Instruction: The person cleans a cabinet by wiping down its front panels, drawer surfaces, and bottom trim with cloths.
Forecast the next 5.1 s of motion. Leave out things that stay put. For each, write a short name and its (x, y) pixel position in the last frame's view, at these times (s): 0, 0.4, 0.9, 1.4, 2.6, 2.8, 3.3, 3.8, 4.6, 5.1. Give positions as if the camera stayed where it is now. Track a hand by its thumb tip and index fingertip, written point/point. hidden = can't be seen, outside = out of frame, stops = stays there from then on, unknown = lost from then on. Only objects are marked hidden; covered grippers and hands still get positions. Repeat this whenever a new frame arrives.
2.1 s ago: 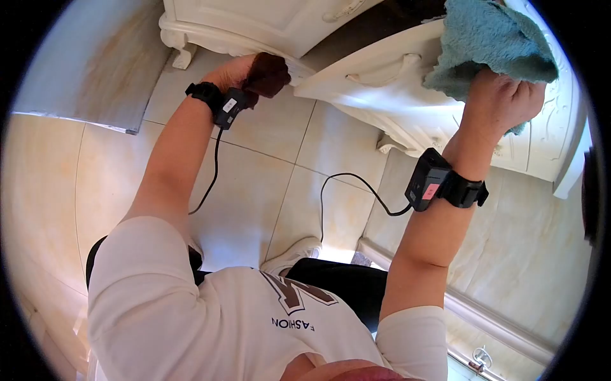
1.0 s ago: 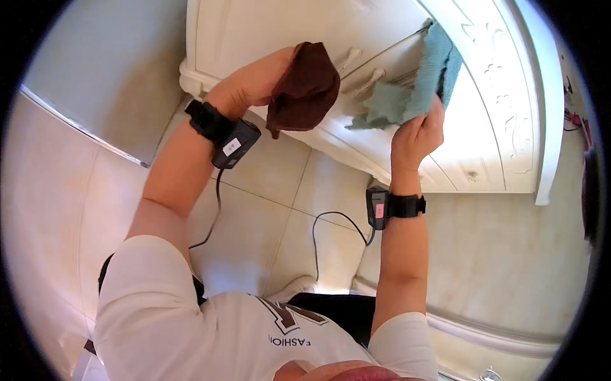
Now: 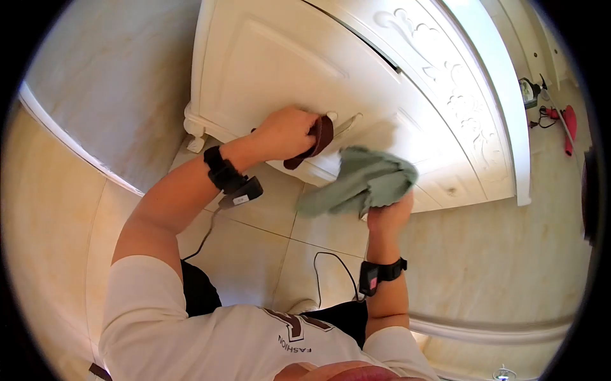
teal cleaning cloth: (365, 181) (378, 73) outside (446, 48) (396, 103) (359, 129) (350, 141) (337, 150) (340, 130) (326, 132)
dark brown cloth: (317, 139) (334, 132) (356, 118) (359, 117) (348, 121) (322, 106) (441, 43) (431, 55) outside (380, 22)
white cabinet door: (286, 76) (291, 62) (290, 48) (304, 37) (309, 47) (308, 41) (291, 27) (295, 28) (319, 41) (322, 47)
left hand: (310, 135)/(311, 130) (326, 135)/(325, 128) (351, 116)/(348, 111) (349, 116)/(343, 112) (337, 123)/(336, 115) (325, 90)/(329, 87) (420, 42)/(462, 34) (402, 68)/(464, 63) outside (388, 14)/outside
right hand: (403, 178)/(397, 165) (397, 86)/(403, 49) outside (481, 64)/(476, 27) (408, 102)/(401, 92) (370, 118)/(372, 115) (372, 125)/(367, 116) (360, 124)/(362, 116) (376, 119)/(368, 121) (343, 109)/(342, 109)

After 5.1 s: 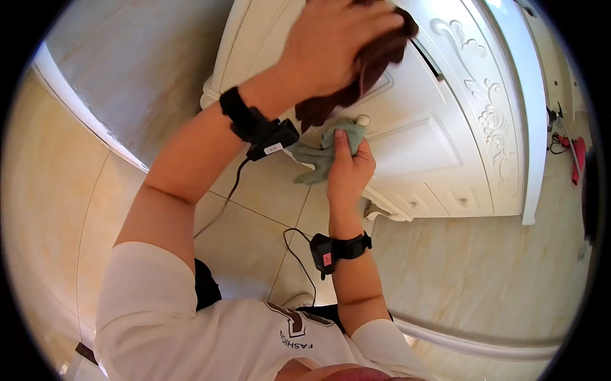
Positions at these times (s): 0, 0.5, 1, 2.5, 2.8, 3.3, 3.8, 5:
teal cleaning cloth: (327, 152) (315, 165) (312, 164) (324, 156) (321, 153) (321, 154) (326, 153) (328, 142)
dark brown cloth: (372, 62) (303, 39) (304, 46) (347, 78) (329, 84) (250, 99) (301, 81) (290, 118)
white cabinet door: (329, 67) (327, 69) (323, 70) (307, 67) (304, 61) (311, 64) stops
left hand: (381, 53)/(396, 27) (326, 58)/(313, 24) (330, 67)/(324, 28) (343, 97)/(355, 78) (329, 104)/(343, 87) (261, 113)/(259, 86) (314, 76)/(315, 41) (284, 131)/(294, 123)
right hand: (342, 133)/(342, 132) (329, 146)/(327, 144) (328, 148)/(326, 146) (334, 139)/(332, 136) (337, 134)/(337, 129) (337, 136)/(335, 132) (338, 135)/(335, 133) (344, 125)/(339, 125)

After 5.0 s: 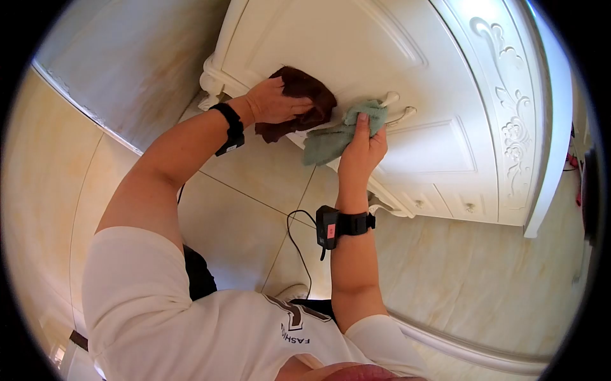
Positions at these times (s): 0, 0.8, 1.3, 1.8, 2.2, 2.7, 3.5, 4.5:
teal cleaning cloth: (344, 131) (344, 125) (344, 128) (343, 130) (342, 142) (361, 132) (366, 135) (350, 160)
dark brown cloth: (301, 100) (303, 98) (344, 79) (347, 75) (328, 88) (337, 83) (254, 88) (245, 89)
white cabinet door: (339, 43) (339, 41) (339, 42) (336, 38) (310, 97) stops
left hand: (293, 114)/(305, 106) (296, 111)/(308, 103) (339, 92)/(358, 80) (343, 88)/(364, 77) (320, 103)/(338, 88) (331, 97)/(348, 86) (258, 95)/(263, 80) (235, 90)/(243, 88)
right hand: (365, 114)/(358, 113) (366, 109)/(363, 106) (363, 113)/(363, 108) (365, 115)/(363, 110) (366, 131)/(364, 126) (391, 113)/(388, 116) (390, 116)/(388, 117) (381, 159)/(373, 152)

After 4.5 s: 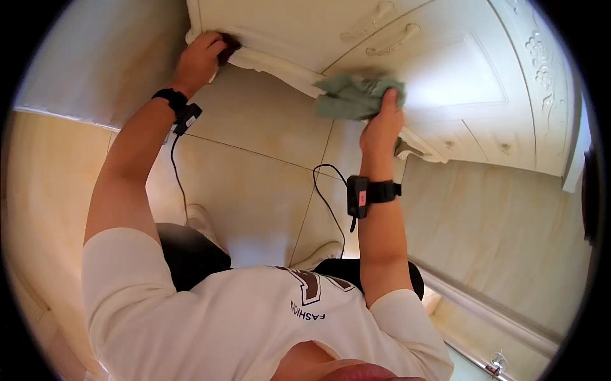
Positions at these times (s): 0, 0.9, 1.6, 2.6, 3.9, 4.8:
teal cleaning cloth: (358, 97) (313, 150) (322, 165) (323, 125) (306, 125) (325, 110)
dark brown cloth: (227, 48) (319, 121) (291, 123) (261, 135) (270, 116) (282, 133)
left hand: (217, 51)/(225, 47) (310, 115)/(298, 111) (294, 85)/(312, 71) (304, 136)/(313, 117) (304, 80)/(308, 86) (326, 115)/(327, 113)
right hand: (393, 90)/(383, 86) (335, 120)/(329, 111) (337, 131)/(329, 126) (341, 126)/(343, 102) (334, 137)/(339, 125) (310, 146)/(304, 139)

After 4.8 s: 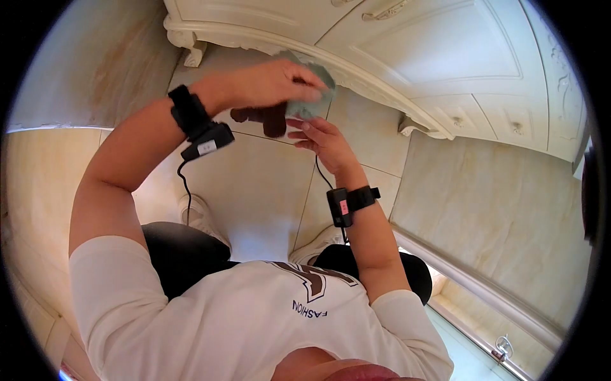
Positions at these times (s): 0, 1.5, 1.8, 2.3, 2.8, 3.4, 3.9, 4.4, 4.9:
teal cleaning cloth: (313, 86) (311, 117) (300, 107) (294, 102) (375, 88) (433, 114) (413, 103) (457, 140) (447, 111)
dark brown cloth: (264, 116) (229, 116) (247, 117) (246, 102) (279, 87) outside (210, 25) (209, 27) (206, 29)
left hand: (314, 90)/(316, 88) (261, 116)/(266, 103) (280, 89)/(286, 93) (265, 78)/(270, 75) (310, 99)/(314, 90) outside (263, 29)/(262, 7) stops
right hand: (300, 128)/(293, 120) (339, 109)/(331, 112) (331, 115)/(332, 97) (330, 123)/(334, 107) (395, 113)/(398, 105) (425, 99)/(418, 92) (414, 92)/(408, 85) (449, 121)/(451, 123) (454, 101)/(446, 98)

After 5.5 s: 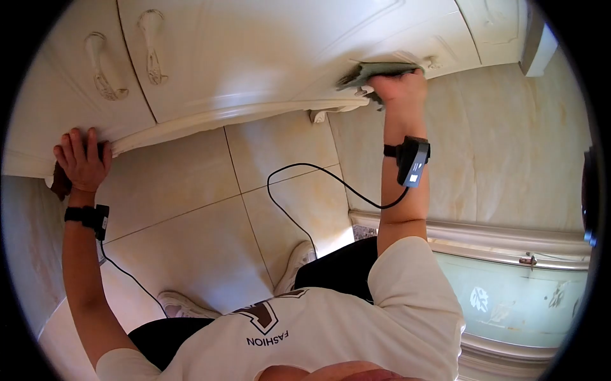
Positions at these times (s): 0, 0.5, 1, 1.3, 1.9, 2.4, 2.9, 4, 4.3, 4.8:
teal cleaning cloth: (377, 72) (357, 97) (214, 118) (280, 110) (334, 102) (203, 132) (340, 115) (198, 128) (237, 119) (188, 135)
right hand: (397, 53)/(396, 47) (370, 85)/(354, 75) (203, 98)/(186, 106) (281, 86)/(267, 85) (345, 87)/(329, 82) (211, 153)/(205, 150) (318, 122)/(314, 111) (172, 147)/(174, 145) (221, 138)/(224, 130) (182, 147)/(188, 148)

